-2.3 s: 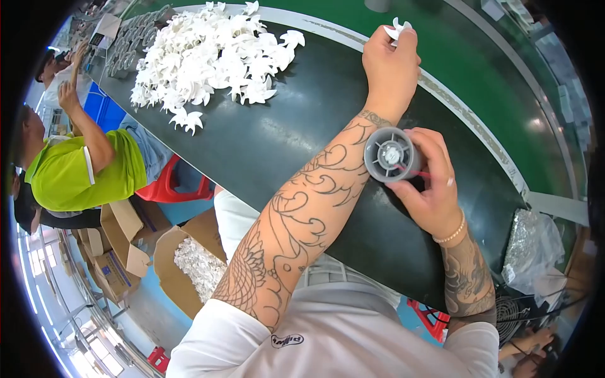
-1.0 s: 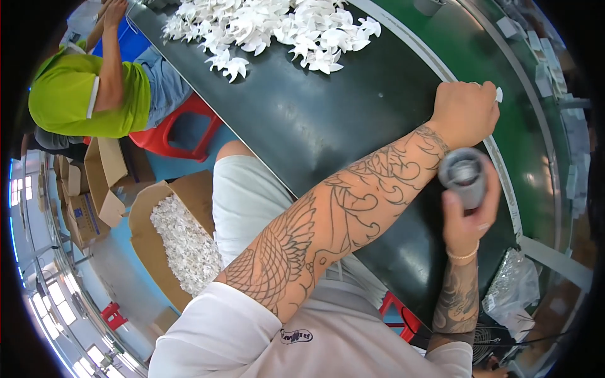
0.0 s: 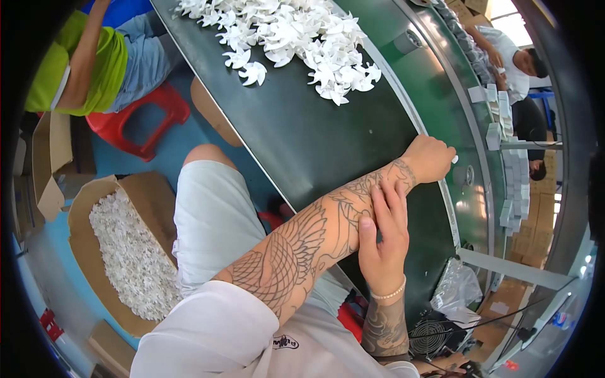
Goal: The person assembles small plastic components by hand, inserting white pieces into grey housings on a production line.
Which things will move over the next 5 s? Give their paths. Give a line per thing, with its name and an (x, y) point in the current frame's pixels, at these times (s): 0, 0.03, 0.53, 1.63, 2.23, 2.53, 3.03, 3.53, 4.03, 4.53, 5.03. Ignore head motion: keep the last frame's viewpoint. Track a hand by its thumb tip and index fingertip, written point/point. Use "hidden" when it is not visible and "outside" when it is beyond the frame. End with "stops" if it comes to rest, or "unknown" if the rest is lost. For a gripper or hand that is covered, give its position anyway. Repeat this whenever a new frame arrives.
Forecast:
grey cylindrical housing: hidden hidden hidden hidden hidden hidden (491, 254) (468, 217) (427, 268) (420, 269) (412, 271)
white plastic fan blade: (455, 159) (453, 160) (445, 159) (374, 116) (386, 118) (361, 109) (355, 109) (366, 109) (382, 234) (383, 238) (376, 242)
left hand: (447, 164)/(444, 162) (445, 163)/(442, 161) (445, 168)/(439, 164) (367, 123)/(364, 118) (376, 128)/(373, 120) (351, 115)/(345, 112) (354, 118)/(345, 110) (365, 115)/(359, 105) (376, 232)/(382, 226) (375, 240)/(382, 233) (369, 238)/(362, 229)
right hand: (380, 218)/(386, 191) (369, 216)/(373, 191) (364, 211)/(365, 201) (308, 221)/(303, 219) (316, 209)/(317, 206) (280, 264)/(301, 207) (273, 271)/(274, 252) (462, 205)/(468, 206) (417, 218)/(399, 200) (412, 220)/(387, 204) (406, 219)/(381, 206)

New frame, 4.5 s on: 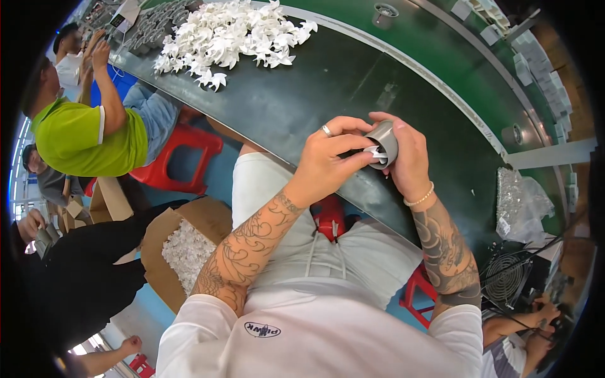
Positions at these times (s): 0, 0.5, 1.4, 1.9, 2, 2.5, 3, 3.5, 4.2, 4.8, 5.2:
grey cylindrical housing: (381, 145) (368, 149) (445, 63) (368, 8) stops
grey cylindrical housing: hidden hidden (310, 78) (330, 80) (391, 71) (435, 97) (436, 126) (441, 146) (457, 156) (490, 117) (492, 92)
white plastic fan blade: hidden hidden hidden hidden hidden (297, 55) (442, 145) (438, 160) (430, 155) (463, 123) (482, 104)
white plastic fan blade: hidden hidden hidden hidden hidden hidden hidden hidden (277, 66) (278, 69) (296, 67)
left hand: (370, 158)/(370, 147) (366, 160)/(347, 151) (368, 148)/(357, 152) (326, 100)/(307, 73) (352, 98)/(334, 70) (300, 70)/(295, 61) (400, 137)/(403, 125) (393, 144)/(387, 136) (382, 131)/(380, 118) (289, 79)/(279, 63) (300, 75)/(295, 68)
right hand: (398, 121)/(370, 121) (393, 124)/(367, 126) (454, 79)/(463, 55) (338, 95)/(346, 66) (385, 82)/(401, 57) (429, 94)/(437, 89) (436, 97)/(401, 92) (420, 108)/(384, 100) (425, 106)/(398, 110) (476, 111)/(489, 119) (474, 87)/(485, 88)

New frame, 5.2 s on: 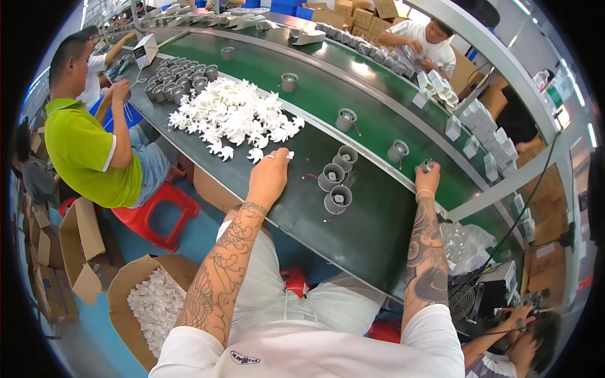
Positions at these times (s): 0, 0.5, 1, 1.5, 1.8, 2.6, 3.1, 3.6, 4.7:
grey cylindrical housing: (398, 151) (383, 150) (363, 212) (367, 212) (366, 212) (365, 216) (360, 223) (409, 188) (401, 182)
white plastic fan blade: (367, 145) (362, 111) stops
white plastic fan blade: (289, 155) (289, 158) (368, 216) (375, 217) (374, 218) (371, 221) (362, 228) hidden (405, 176)
left hand: (288, 161)/(284, 154) (289, 161)/(287, 155) (355, 223)/(357, 214) (356, 222)/(356, 217) (352, 224)/(352, 218) (353, 222)/(337, 215) (351, 232)/(349, 217) (266, 167)/(262, 150) (269, 172)/(267, 162)
right hand: (419, 165)/(428, 164) (385, 146)/(392, 144) (378, 202)/(354, 194) (380, 205)/(356, 193) (383, 203)/(358, 191) (379, 208)/(354, 196) (374, 215)/(345, 206) (407, 191)/(417, 185) (399, 195)/(408, 185)

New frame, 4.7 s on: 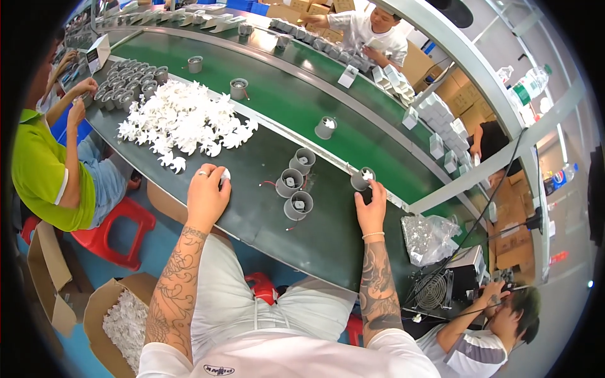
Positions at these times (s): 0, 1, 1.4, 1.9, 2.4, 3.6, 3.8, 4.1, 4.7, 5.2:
grey cylindrical housing: (362, 180) (359, 200) (360, 199) (360, 199) (360, 201) (329, 132) stops
grey cylindrical housing: hidden hidden hidden (459, 211) (459, 211) (459, 211) (459, 211) (438, 204) (387, 189) (352, 180)
white plastic fan blade: (367, 175) (365, 198) (366, 197) (366, 197) (368, 200) (332, 127) stops
right hand: (360, 193)/(369, 182) (360, 195)/(363, 192) (359, 198)/(362, 193) (359, 199)/(361, 196) (358, 201)/(360, 195) (352, 199)/(355, 195) (354, 194)/(356, 191) (395, 172)/(407, 165) (413, 183)/(418, 182) (369, 175)/(372, 166)

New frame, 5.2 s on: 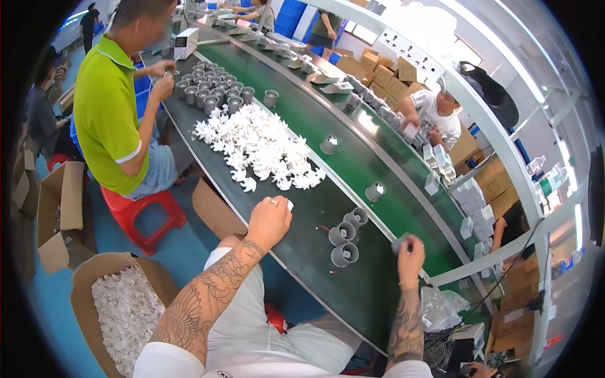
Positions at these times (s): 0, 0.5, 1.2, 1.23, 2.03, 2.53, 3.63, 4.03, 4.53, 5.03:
grey cylindrical housing: (402, 245) (401, 265) (394, 264) (393, 264) (381, 273) (373, 272) (380, 267) (393, 252) (399, 214) (399, 214)
white plastic fan blade: (289, 205) (301, 213) (381, 257) (380, 257) (386, 275) (386, 274) (408, 260) (415, 256) (408, 221) (408, 221)
white plastic fan blade: hidden hidden hidden hidden hidden hidden hidden (251, 180) (262, 197) (291, 212)
left hand: (287, 211)/(288, 204) (293, 214)/(293, 207) (348, 259)/(352, 251) (349, 257)/(353, 247) (353, 279)/(356, 273) (354, 280)/(357, 274) (350, 266)/(344, 266) (258, 197)/(258, 178) (263, 200)/(262, 187) (285, 220)/(289, 207)
right hand: (405, 245)/(410, 238) (377, 259)/(393, 247) (388, 254)/(366, 253) (387, 254)/(366, 253) (373, 257)/(356, 265) (374, 257)/(356, 264) (376, 267)/(384, 261) (400, 262)/(398, 263) (376, 264)/(386, 252) (429, 240)/(439, 241)

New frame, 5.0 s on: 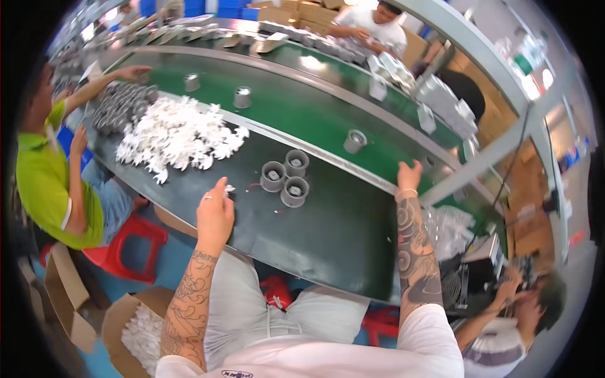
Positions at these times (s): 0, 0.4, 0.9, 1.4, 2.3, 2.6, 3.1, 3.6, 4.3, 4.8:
grey cylindrical housing: (426, 164) (423, 169) (369, 171) (320, 235) (324, 229) (319, 229) (317, 229) (341, 205) (375, 141) (375, 141)
white plastic fan blade: (229, 190) (251, 199) (250, 189) (252, 193) (308, 235) (305, 235) (310, 235) (344, 200) (378, 138) (378, 138)
left hand: (226, 200)/(224, 186) (237, 207)/(241, 197) (246, 196)/(237, 181) (249, 200)/(249, 193) (307, 237)/(305, 230) (304, 237)/(298, 234) (308, 236)/(296, 233) (307, 233)/(306, 225) (307, 240)/(307, 233) (230, 160)/(222, 140)
right hand: (401, 162)/(413, 159) (419, 168)/(430, 166) (374, 172)/(380, 161) (319, 243)/(319, 216) (316, 248)/(312, 217) (314, 249)/(310, 219) (317, 250)/(310, 219) (349, 210)/(346, 198) (348, 206)/(342, 192) (349, 208)/(340, 201)

